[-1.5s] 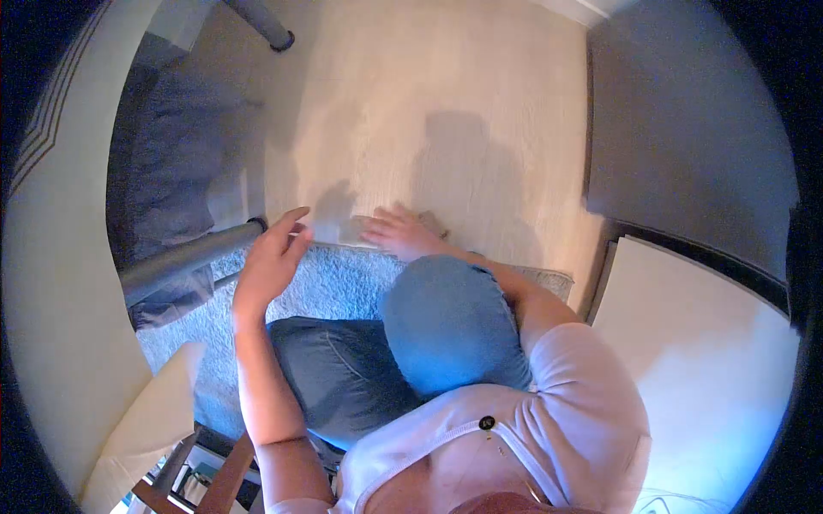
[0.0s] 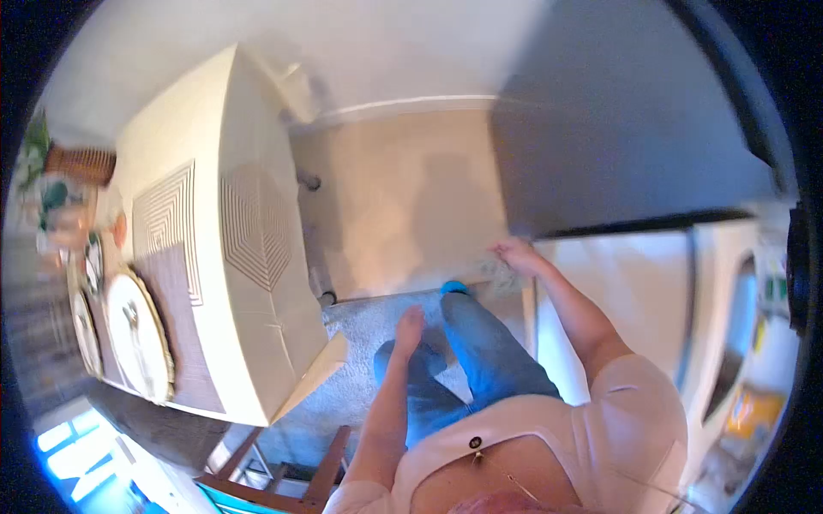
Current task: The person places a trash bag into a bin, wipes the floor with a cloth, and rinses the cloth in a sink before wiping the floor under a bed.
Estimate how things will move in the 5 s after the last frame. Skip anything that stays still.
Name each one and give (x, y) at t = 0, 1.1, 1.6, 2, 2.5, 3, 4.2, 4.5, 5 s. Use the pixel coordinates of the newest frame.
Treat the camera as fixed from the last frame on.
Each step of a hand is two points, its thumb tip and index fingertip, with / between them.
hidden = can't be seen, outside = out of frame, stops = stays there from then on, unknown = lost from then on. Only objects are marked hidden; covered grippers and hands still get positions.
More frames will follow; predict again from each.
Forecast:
tan cleaning cloth: (496, 272) (770, 384) (741, 349) (745, 338) (724, 325) hidden (709, 326) stops
right hand: (495, 254)/(486, 250) (773, 377)/(777, 366) (766, 323)/(772, 319) (769, 325)/(775, 320) (747, 327)/(737, 326) (737, 318)/(726, 320) (732, 316)/(721, 320) (737, 332)/(728, 326) (735, 320)/(727, 318)

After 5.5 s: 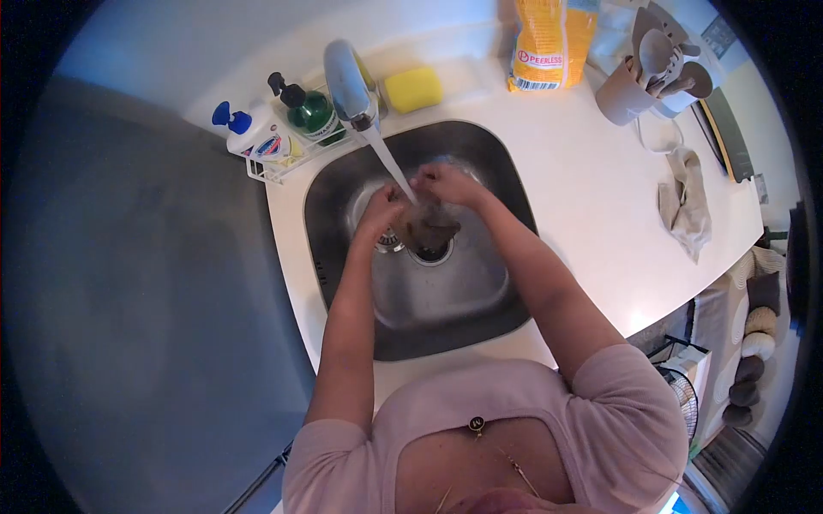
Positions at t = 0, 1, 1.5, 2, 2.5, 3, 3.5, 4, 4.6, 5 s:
tan cleaning cloth: (426, 225) (434, 206) (430, 236) (409, 233) (411, 221) (420, 215) (429, 210) (432, 214) (417, 224) (402, 226)
left hand: (411, 193)/(407, 192) (405, 211)/(402, 210) (409, 191)/(421, 196) (401, 210)/(414, 203) (396, 203)/(421, 204) (418, 202)/(415, 199) (414, 181)/(423, 192) (392, 173)/(396, 180) (393, 199)/(411, 200) (398, 199)/(417, 198)
right hand: (413, 185)/(417, 190) (423, 173)/(425, 175) (413, 202)/(419, 204) (388, 239)/(396, 229) (410, 208)/(410, 193) (426, 201)/(417, 201) (431, 186)/(427, 194) (414, 191)/(425, 180) (423, 186)/(422, 188) (392, 220)/(404, 212)

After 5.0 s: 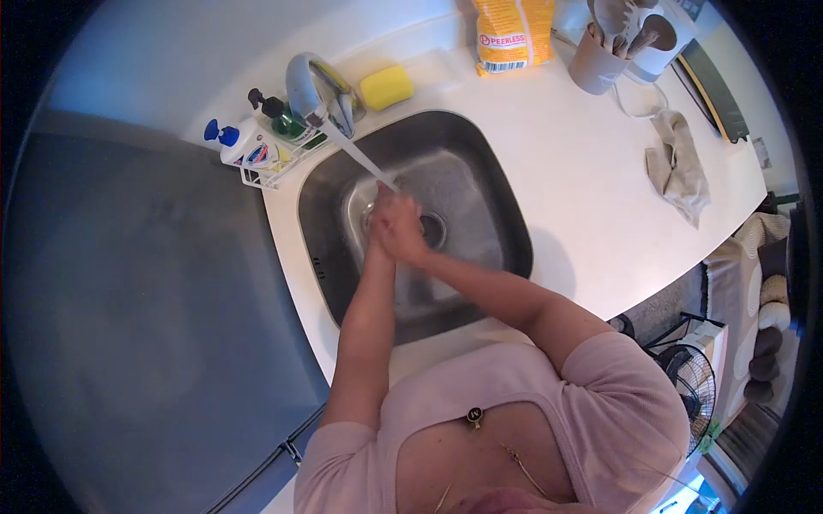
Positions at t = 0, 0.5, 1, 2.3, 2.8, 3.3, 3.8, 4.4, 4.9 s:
tan cleaning cloth: (388, 216) (411, 184) hidden hidden (407, 189) (406, 187) (389, 223) (393, 245) (409, 240)
left hand: (381, 190)/(398, 188) (376, 178)/(375, 168) (389, 195)/(402, 192) (415, 193)/(423, 205) (381, 166)/(394, 182) (371, 192)/(372, 188) (332, 184)/(376, 174) (343, 204)/(378, 196) (372, 186)/(388, 189)
right hand: (378, 211)/(390, 203) (414, 188)/(428, 180) (379, 217)/(386, 214) (409, 190)/(396, 202) (416, 184)/(413, 163) (407, 149)/(411, 156) (380, 289)/(376, 282) (408, 200)/(405, 195) (389, 201)/(395, 190)

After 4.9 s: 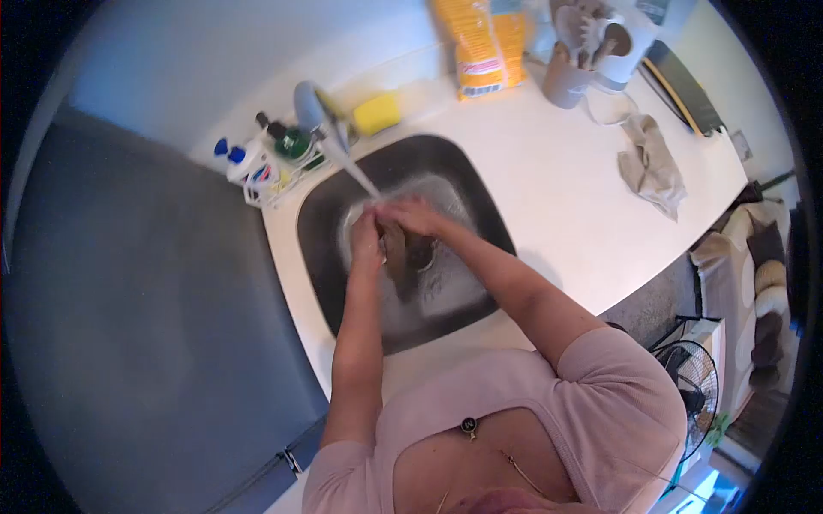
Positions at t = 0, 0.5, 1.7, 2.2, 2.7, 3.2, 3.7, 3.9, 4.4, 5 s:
tan cleaning cloth: (401, 254) (390, 229) (378, 221) hidden hidden hidden (409, 277) (411, 269) (421, 268) (458, 264)
left hand: (366, 205)/(380, 207) (372, 218)/(384, 212) (363, 213)/(372, 202) (408, 242)/(410, 241) (372, 218)/(392, 219) (450, 266)/(448, 263) (473, 288)/(476, 282) (464, 291)/(467, 283) (475, 290)/(476, 270) (483, 310)/(488, 297)
right hand: (382, 219)/(387, 209) (377, 202)/(389, 194) (363, 230)/(357, 209) (379, 207)/(360, 216) (370, 272)/(368, 257) (394, 218)/(383, 232) (419, 280)/(415, 282) (415, 281)/(414, 280) (421, 267)/(421, 262) (446, 254)/(452, 250)

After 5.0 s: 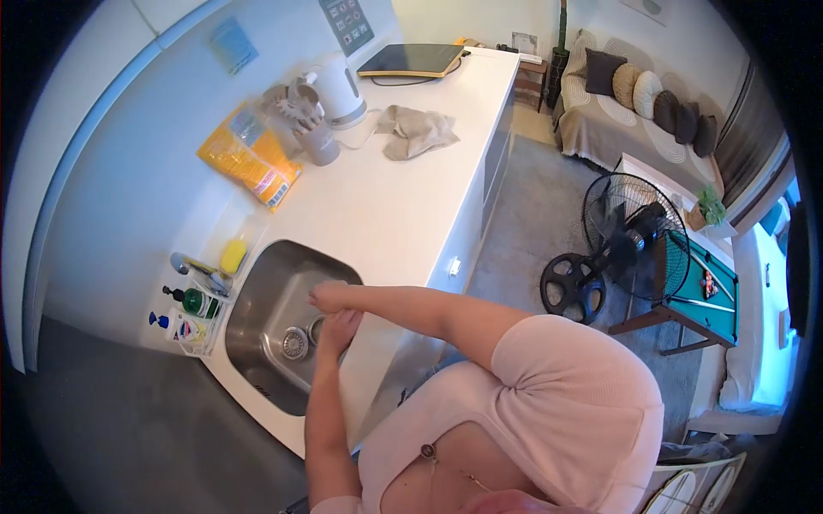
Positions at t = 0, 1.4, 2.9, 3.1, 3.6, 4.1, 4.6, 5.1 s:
tan cleaning cloth: (319, 303) (511, 282) (766, 367) (770, 380) (775, 375) (782, 351) (748, 348) (718, 345)
left hand: (358, 318)/(354, 308) (471, 221)/(477, 216) (773, 386)/(772, 386) unknown
right hand: (309, 303)/(316, 300) (510, 275)/(517, 256) (764, 385)/(769, 390) (770, 390)/(770, 393) unknown

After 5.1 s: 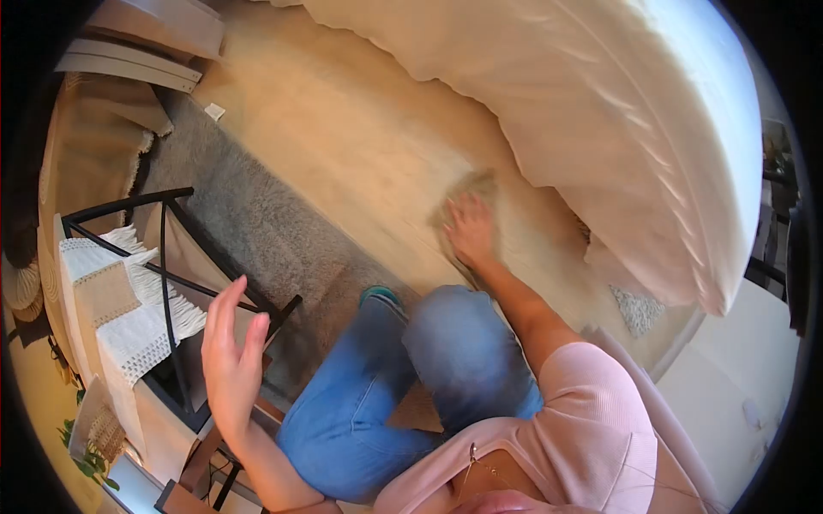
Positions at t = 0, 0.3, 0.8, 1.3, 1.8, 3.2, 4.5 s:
tan cleaning cloth: (464, 213) (413, 171) (436, 144) (551, 303) (526, 222) (495, 260) (506, 208)
left hand: (263, 316)/(245, 281) (293, 314)/(275, 278) (308, 321)/(283, 282) (321, 297)/(301, 254) (409, 269)/(396, 232) (408, 217)/(385, 193) (345, 248)/(332, 208)
right hand: (446, 227)/(451, 200) (407, 163)/(413, 139) (411, 142)/(419, 119) (545, 284)/(566, 278) (508, 229)/(515, 209) (478, 281)/(472, 263) (473, 209)/(484, 194)

